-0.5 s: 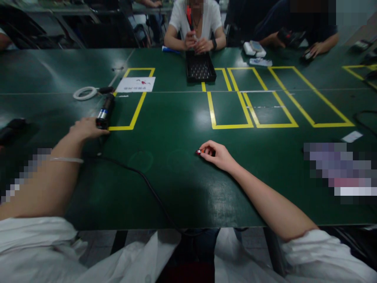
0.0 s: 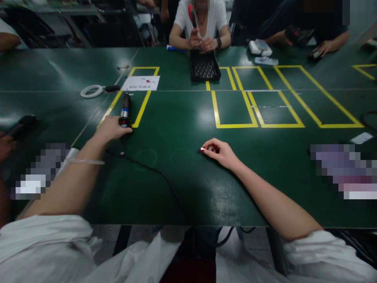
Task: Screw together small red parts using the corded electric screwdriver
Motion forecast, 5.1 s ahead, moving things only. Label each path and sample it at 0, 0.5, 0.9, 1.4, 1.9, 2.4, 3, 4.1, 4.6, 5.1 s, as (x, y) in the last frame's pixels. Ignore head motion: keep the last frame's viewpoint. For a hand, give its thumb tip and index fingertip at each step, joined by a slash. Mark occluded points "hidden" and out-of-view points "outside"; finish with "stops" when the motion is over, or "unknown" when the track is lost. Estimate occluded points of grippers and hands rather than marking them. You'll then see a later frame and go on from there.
corded electric screwdriver: (125, 109) (194, 125) (209, 132) (209, 133) (210, 132) (210, 131) (183, 121) (121, 104) (117, 107) (117, 107)
small red part: (203, 149) (207, 148) (209, 149) (208, 149) (208, 147) (206, 147) (180, 137) (120, 118) (135, 112) (202, 138)
left hand: (132, 130)/(124, 124) (194, 149)/(190, 133) (204, 156)/(204, 136) (203, 155)/(203, 136) (203, 155)/(203, 136) (208, 151)/(203, 134) (182, 139)/(178, 124) (126, 119)/(116, 118) (139, 114)/(136, 113) (201, 136)/(204, 131)
right hand: (204, 152)/(203, 148) (207, 149)/(211, 147) (209, 152)/(210, 151) (207, 150)/(208, 151) (208, 150)/(207, 150) (212, 148)/(207, 145) (210, 149)/(206, 147) (202, 146)/(202, 148) (203, 139)/(203, 142) (204, 139)/(204, 136)

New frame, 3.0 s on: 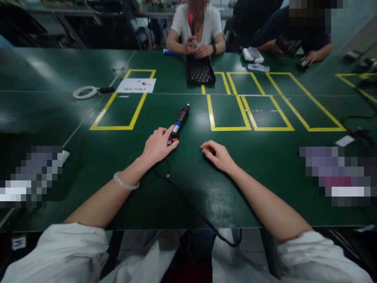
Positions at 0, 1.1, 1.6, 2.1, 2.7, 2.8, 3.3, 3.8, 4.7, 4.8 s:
corded electric screwdriver: (178, 124) (116, 106) (112, 109) stops
small red part: (176, 140) (115, 121) (131, 114) (197, 141) (196, 145) stops
left hand: (178, 142)/(174, 127) (121, 122)/(111, 120) (134, 116)/(131, 115) (196, 139)/(199, 133) (196, 142)/(200, 138) (195, 141)/(200, 138) (192, 140)/(196, 142) (194, 144)/(195, 144) (196, 148)/(195, 143) (195, 148)/(196, 145)
right hand: (205, 152)/(201, 149) (197, 148)/(198, 151) (198, 142)/(199, 144) (199, 141)/(199, 139) (195, 148)/(198, 143) stops

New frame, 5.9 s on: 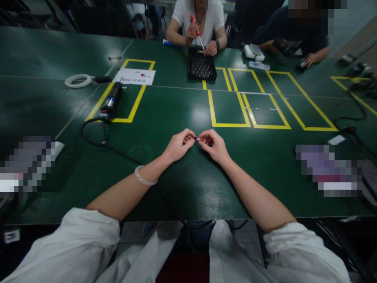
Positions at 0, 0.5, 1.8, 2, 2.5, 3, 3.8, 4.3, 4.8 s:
corded electric screwdriver: (112, 100) (112, 100) (112, 100) (112, 100) (112, 100) (111, 99) (150, 110) (182, 120) (195, 126)
left hand: (195, 140)/(195, 139) (194, 141)/(194, 144) (195, 140)/(193, 144) (196, 139)/(194, 143) (152, 112)/(147, 100) (121, 115)/(107, 111) unknown

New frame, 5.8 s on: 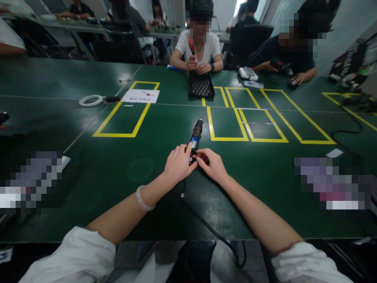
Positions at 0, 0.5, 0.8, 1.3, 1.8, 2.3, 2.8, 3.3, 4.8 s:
corded electric screwdriver: (195, 139) (195, 139) (185, 136) (136, 122) (124, 119) stops
small red part: (195, 156) (194, 156) (179, 153) (130, 135) (120, 132) (144, 128) (195, 161) stops
left hand: (196, 160)/(192, 145) (195, 157)/(190, 142) (183, 154)/(179, 139) (137, 136)/(128, 127) (123, 131)/(115, 127) (143, 127)/(142, 127) (197, 158)/(201, 151) (196, 159)/(195, 161) (196, 165)/(195, 160)

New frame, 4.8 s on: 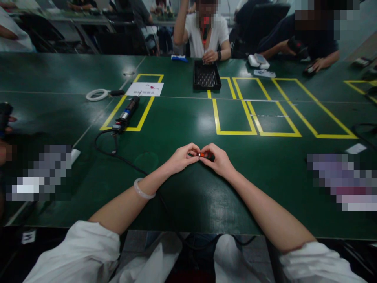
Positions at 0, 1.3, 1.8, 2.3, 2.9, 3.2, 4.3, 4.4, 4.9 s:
corded electric screwdriver: (127, 113) (127, 113) (127, 113) (128, 112) (160, 124) (187, 134) (199, 138) (199, 138) (196, 135)
small red part: (201, 155) (200, 154) (199, 156) (198, 156) (199, 153) (201, 152) (197, 155) (197, 156) (192, 151)
left hand: (201, 159)/(199, 154) (200, 153)/(200, 152) (155, 125)/(149, 115) (132, 128)/(122, 121) (166, 142)/(157, 132) (190, 153)/(184, 140) (199, 158)/(196, 141) (199, 158)/(195, 141) (196, 153)/(191, 136)

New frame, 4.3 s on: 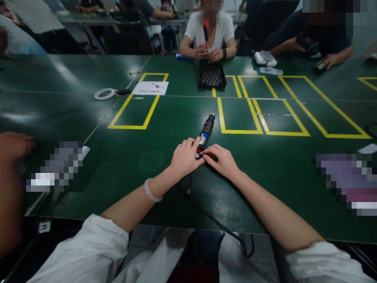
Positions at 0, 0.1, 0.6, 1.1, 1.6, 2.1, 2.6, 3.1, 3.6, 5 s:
corded electric screwdriver: (205, 135) (205, 136) (201, 132) (161, 118) (125, 110) (125, 109) (125, 112) stops
small red part: (201, 153) (201, 154) (197, 149) (155, 130) (137, 124) (117, 116) (204, 154) stops
left hand: (204, 156)/(200, 139) (204, 155)/(200, 139) (200, 151)/(196, 134) (161, 132)/(154, 122) (127, 125)/(117, 118) (124, 119)/(120, 118) (206, 154)/(210, 141) (203, 149)/(203, 154) (207, 156)/(205, 155) (204, 158)/(203, 151)

